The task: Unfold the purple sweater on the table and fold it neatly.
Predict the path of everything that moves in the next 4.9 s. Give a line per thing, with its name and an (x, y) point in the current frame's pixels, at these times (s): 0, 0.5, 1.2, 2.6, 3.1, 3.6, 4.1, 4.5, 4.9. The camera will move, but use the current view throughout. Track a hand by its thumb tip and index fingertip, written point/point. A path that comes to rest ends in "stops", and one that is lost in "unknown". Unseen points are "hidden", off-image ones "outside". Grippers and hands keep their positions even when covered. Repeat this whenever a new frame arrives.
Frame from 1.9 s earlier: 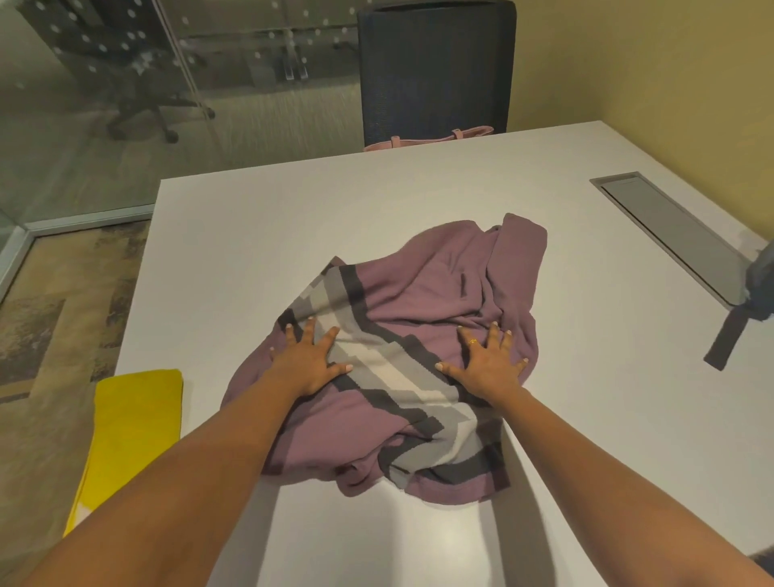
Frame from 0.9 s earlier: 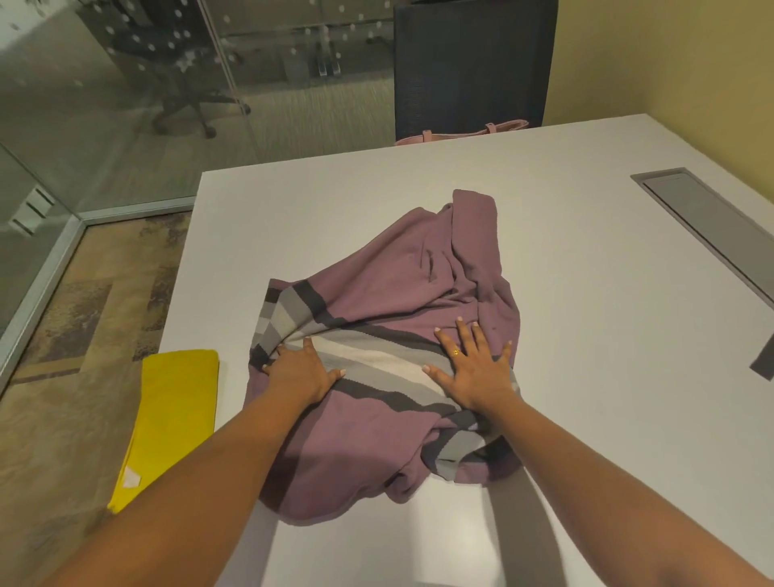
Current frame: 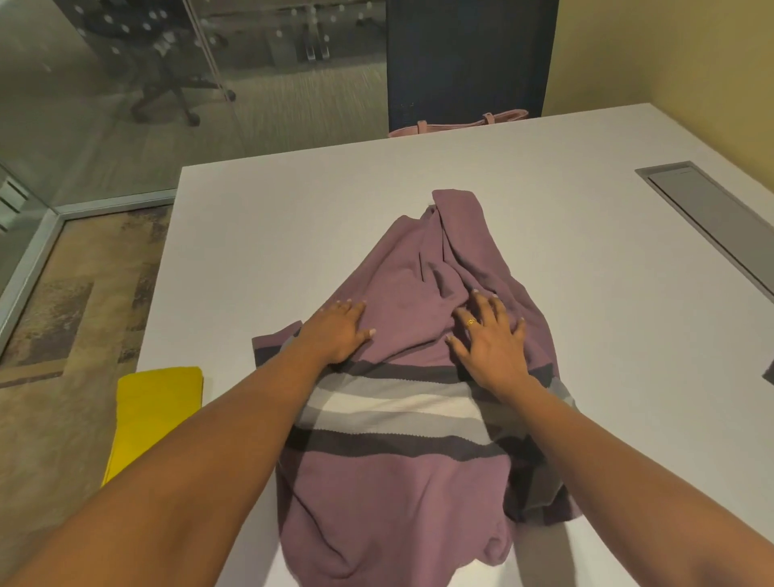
purple striped sweater: (411, 385) (406, 390) (404, 420) (412, 445) (416, 445) (406, 453) (416, 468) (416, 450) (406, 429)
left hand: (372, 327)/(363, 295) (347, 349)/(307, 319) (336, 337)/(320, 336) (313, 386)/(305, 386) (315, 393)/(298, 380) (361, 327)/(347, 316) (426, 318)/(420, 312) (377, 307)/(339, 315) (290, 335)/(286, 327)
right hand: (449, 331)/(458, 306) (468, 346)/(481, 320) (459, 334)/(469, 331) (535, 336)/(532, 337) (506, 327)/(521, 295) (443, 312)/(440, 306) (421, 293)/(427, 279) (494, 210)/(503, 202) (521, 169)/(529, 162)

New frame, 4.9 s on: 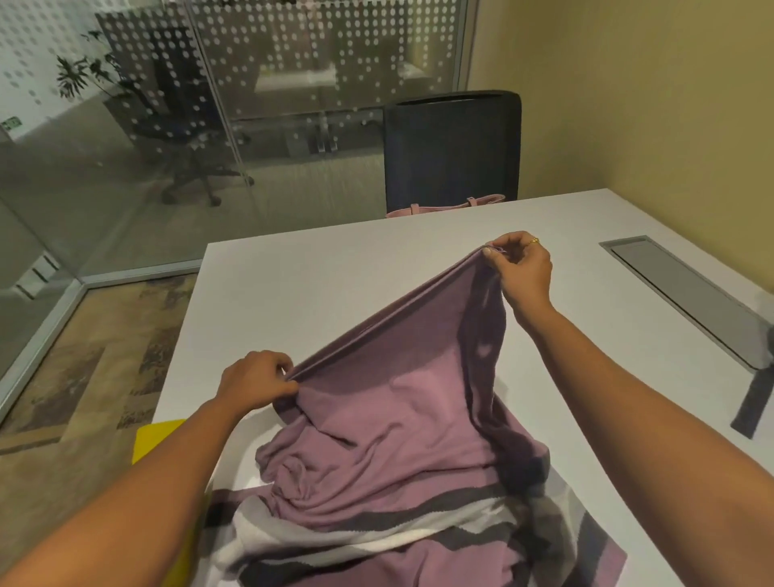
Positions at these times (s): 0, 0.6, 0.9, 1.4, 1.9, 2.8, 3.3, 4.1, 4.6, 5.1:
purple striped sweater: (399, 472) (386, 465) (379, 457) (377, 469) (382, 455) (380, 375) (373, 339) (369, 329) (369, 333) (376, 343)
left hand: (296, 384)/(293, 377) (263, 389)/(263, 384) (258, 327)/(245, 297) (316, 400)/(287, 372) (298, 384)/(281, 370) (298, 307)/(281, 289) (299, 273)/(284, 258) (300, 259)/(286, 246) (289, 259)/(282, 263) (340, 324)/(323, 321)
right hand: (488, 244)/(494, 239) (506, 229)/(512, 225) (465, 264)/(481, 236) (398, 374)/(417, 346) (449, 345)/(463, 344) (427, 284)/(439, 269) (417, 253)/(428, 239) (410, 237)/(422, 226) (411, 250)/(410, 251) (429, 348)/(435, 340)

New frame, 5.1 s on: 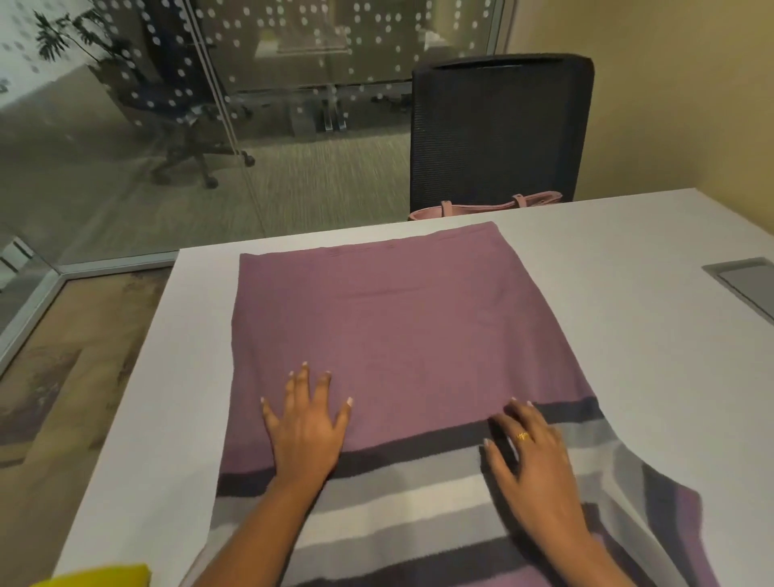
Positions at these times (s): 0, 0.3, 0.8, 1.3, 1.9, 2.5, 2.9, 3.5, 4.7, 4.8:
purple striped sweater: (405, 424) (414, 462) (423, 506) (431, 513) (442, 526) (448, 522) (457, 526) (439, 502) (499, 478) (499, 481)
left hand: (353, 395)/(327, 379) (349, 502)/(323, 504) outside/(350, 586) outside outside outside outside outside/(552, 560) outside/(612, 550) outside/(609, 553)
right hand: (488, 440)/(493, 420) (562, 528)/(568, 486) outside/(616, 579) outside outside outside outside outside (772, 497)/outside (770, 496)/outside

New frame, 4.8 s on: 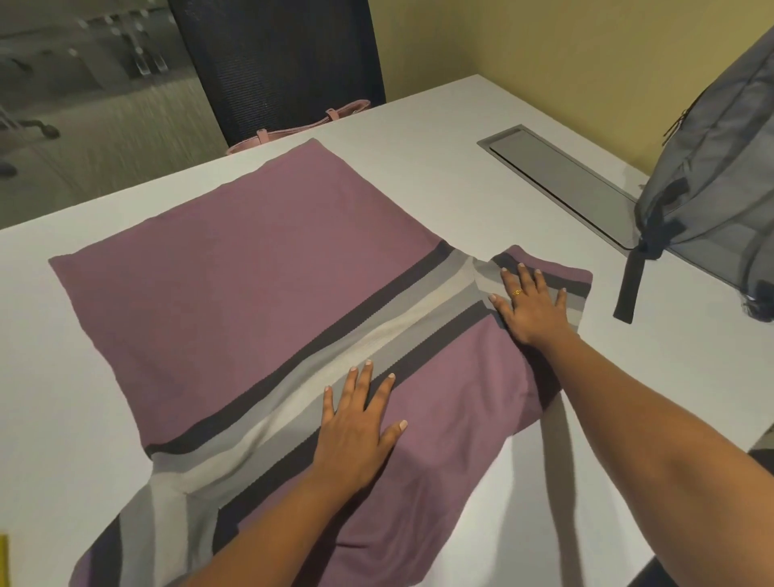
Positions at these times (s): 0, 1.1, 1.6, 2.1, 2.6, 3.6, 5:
purple striped sweater: (312, 349) (317, 368) (314, 390) (319, 382) (325, 390) (327, 380) (328, 395)
left hand: (411, 421)/(390, 365) (433, 517)/(406, 505) (377, 489)/(369, 501) (395, 557)/(381, 524) outside/(418, 582) (212, 566)/(141, 515) outside
right hand: (495, 293)/(505, 268) (509, 414)/(529, 404) (526, 439)/(524, 434) (480, 458)/(478, 435) (523, 468)/(534, 465) (531, 410)/(532, 401) outside/(244, 580)

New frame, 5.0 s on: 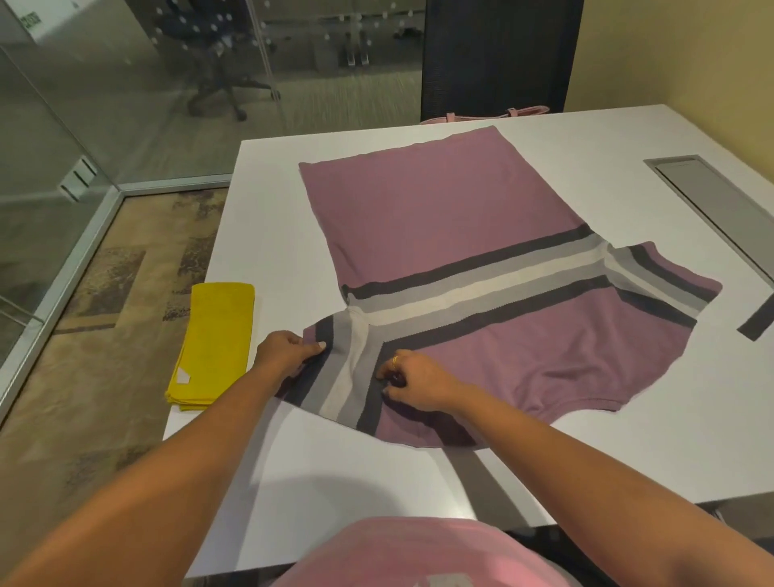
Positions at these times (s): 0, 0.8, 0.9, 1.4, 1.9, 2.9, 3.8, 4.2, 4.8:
left hand: (327, 342)/(309, 354) (309, 338)/(297, 358) (304, 337)/(296, 358) (305, 342)/(296, 321) (357, 335)/(349, 310) (459, 454)/(450, 436) (477, 439)/(468, 434) (376, 353)/(373, 349) (320, 365)/(298, 342)
right hand: (382, 384)/(376, 371) (319, 426)/(325, 398) (322, 413)/(327, 404) (316, 417)/(309, 420) (484, 315)/(485, 304) (644, 371)/(665, 374) (569, 435)/(566, 420) (494, 410)/(512, 411) (348, 431)/(356, 417)

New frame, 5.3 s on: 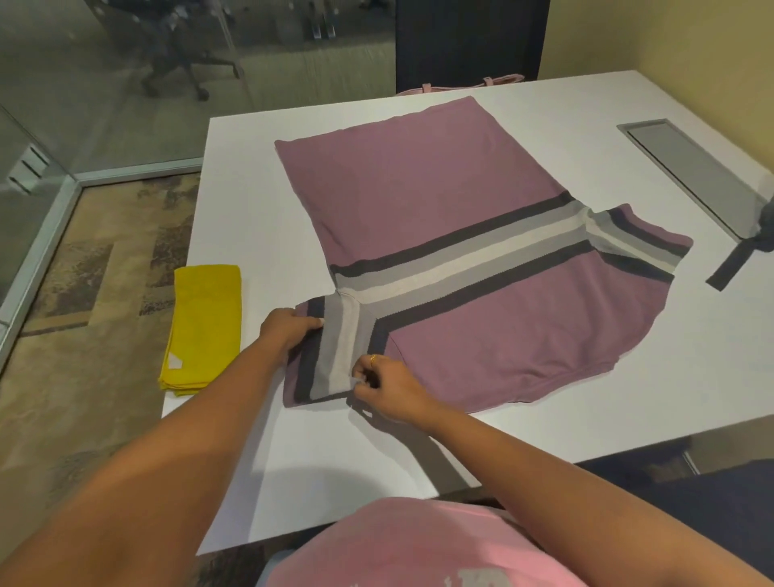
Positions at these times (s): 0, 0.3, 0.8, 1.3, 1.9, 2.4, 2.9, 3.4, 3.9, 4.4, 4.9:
purple striped sweater: (453, 247) (454, 246) (457, 242) (466, 239) (470, 238) (474, 234) (472, 230) (471, 228) (471, 235) (474, 234) (467, 229)
left hand: (325, 320)/(305, 320) (340, 314)/(319, 295) (324, 284)/(319, 293) (413, 250)/(417, 262) (457, 345)/(437, 342) (479, 350)/(455, 356) (434, 265)/(445, 259) (426, 242)/(430, 250) (474, 235)/(480, 240) (508, 245)/(514, 251) (498, 209)/(501, 224)
right hand: (355, 384)/(357, 384) (361, 382)/(357, 377) (362, 374)/(353, 372) (479, 338)/(475, 340) (466, 294)/(480, 296) (507, 300)/(512, 301) (492, 287)/(493, 273) (502, 285)/(505, 295) (598, 265)/(594, 267) (662, 252)/(680, 265) (538, 274)/(524, 258)

